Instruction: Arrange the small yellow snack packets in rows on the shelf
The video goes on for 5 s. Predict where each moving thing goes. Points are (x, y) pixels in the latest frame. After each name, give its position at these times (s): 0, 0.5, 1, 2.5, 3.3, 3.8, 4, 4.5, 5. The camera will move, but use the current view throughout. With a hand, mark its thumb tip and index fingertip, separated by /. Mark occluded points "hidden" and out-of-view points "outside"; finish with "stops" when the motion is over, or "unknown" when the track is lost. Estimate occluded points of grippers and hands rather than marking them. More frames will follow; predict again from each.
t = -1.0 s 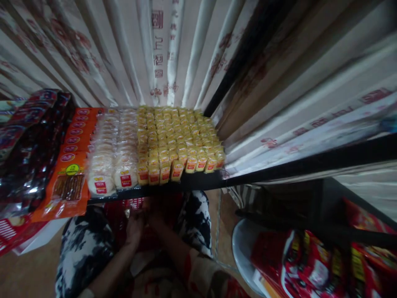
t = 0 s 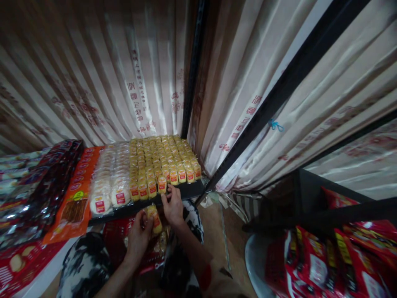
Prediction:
small yellow snack packet: (162, 185) (163, 183) (167, 179) (168, 178) stops
small yellow snack packet: (154, 219) (153, 220) (161, 216) (161, 181) (160, 181) (160, 180) stops
left hand: (152, 216)/(147, 212) (151, 216)/(147, 212) (158, 213)/(152, 208) (161, 187)/(161, 179) (163, 195)/(164, 187) (162, 198)/(161, 182) (162, 198)/(161, 182) (164, 194)/(162, 183) (169, 195)/(168, 184)
right hand: (165, 194)/(167, 186) (163, 187)/(169, 176) (168, 185)/(170, 182) (168, 185)/(169, 187) (168, 185)/(169, 187) (167, 185)/(168, 184) (168, 185)/(168, 182) (168, 187)/(167, 182) (171, 191)/(169, 180)

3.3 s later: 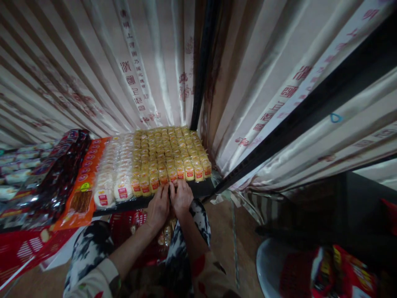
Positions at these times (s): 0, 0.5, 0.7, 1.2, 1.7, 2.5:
right hand: (172, 182)/(174, 185) (171, 183)/(173, 181) (172, 182)/(173, 180) (172, 185)/(172, 179) (175, 190)/(173, 178) (174, 184)/(174, 174)

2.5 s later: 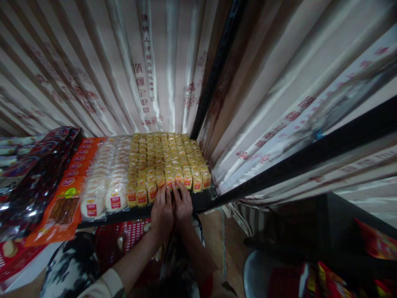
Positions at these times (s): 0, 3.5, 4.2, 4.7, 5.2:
small yellow snack packet: hidden hidden (150, 237) (159, 226) (178, 202)
left hand: (169, 200)/(169, 187) (129, 252)/(132, 245) (141, 236)/(140, 234) (155, 226)/(153, 212) (175, 203)/(178, 192)

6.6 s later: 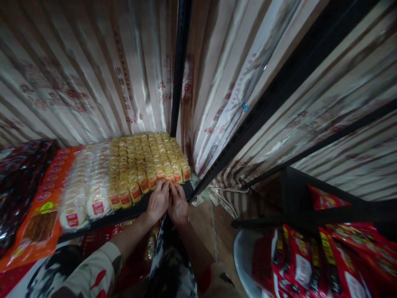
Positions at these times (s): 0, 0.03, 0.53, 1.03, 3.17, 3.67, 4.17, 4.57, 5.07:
small yellow snack packet: hidden hidden hidden hidden hidden hidden (144, 223) (155, 208) (159, 189)
left hand: (167, 189)/(171, 181) (167, 189)/(171, 181) (169, 190)/(172, 180) (168, 194)/(172, 185) (129, 243)/(128, 246) (126, 240)/(126, 239) (143, 238)/(140, 239) (152, 215)/(151, 205) (157, 192)/(157, 189)
right hand: (172, 195)/(170, 182) (172, 195)/(170, 182) (172, 193)/(170, 181) (173, 197)/(169, 187) (126, 240)/(127, 239) (136, 234)/(138, 223) (145, 227)/(150, 217) (157, 213)/(157, 199) (167, 204)/(161, 194)

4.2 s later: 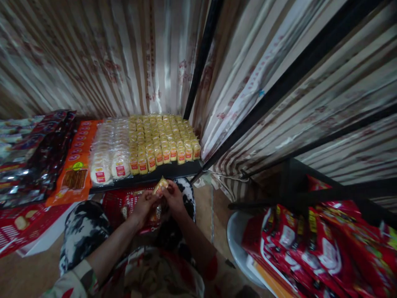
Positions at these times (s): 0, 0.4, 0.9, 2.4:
small yellow snack packet: (161, 187) (170, 178) (173, 164) (174, 157)
left hand: (161, 196)/(157, 199) (167, 182)/(166, 176) (171, 166)/(170, 164) (174, 169)/(176, 159)
right hand: (162, 190)/(165, 184) (171, 182)/(171, 171) (179, 176)/(175, 168) (176, 172)/(175, 162)

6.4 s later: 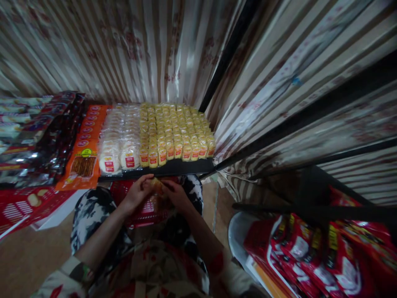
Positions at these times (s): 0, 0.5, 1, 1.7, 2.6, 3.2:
small yellow snack packet: (156, 185) (175, 167) (180, 155) stops
left hand: (154, 186)/(153, 178) (172, 168)/(174, 159) (178, 157)/(181, 150) (179, 164)/(181, 155) (180, 166)/(181, 158) (178, 169)/(180, 159)
right hand: (162, 188)/(158, 183) (180, 181)/(179, 169) (180, 175)/(179, 162) (178, 171)/(180, 159) (179, 170)/(181, 159) (182, 174)/(181, 164)

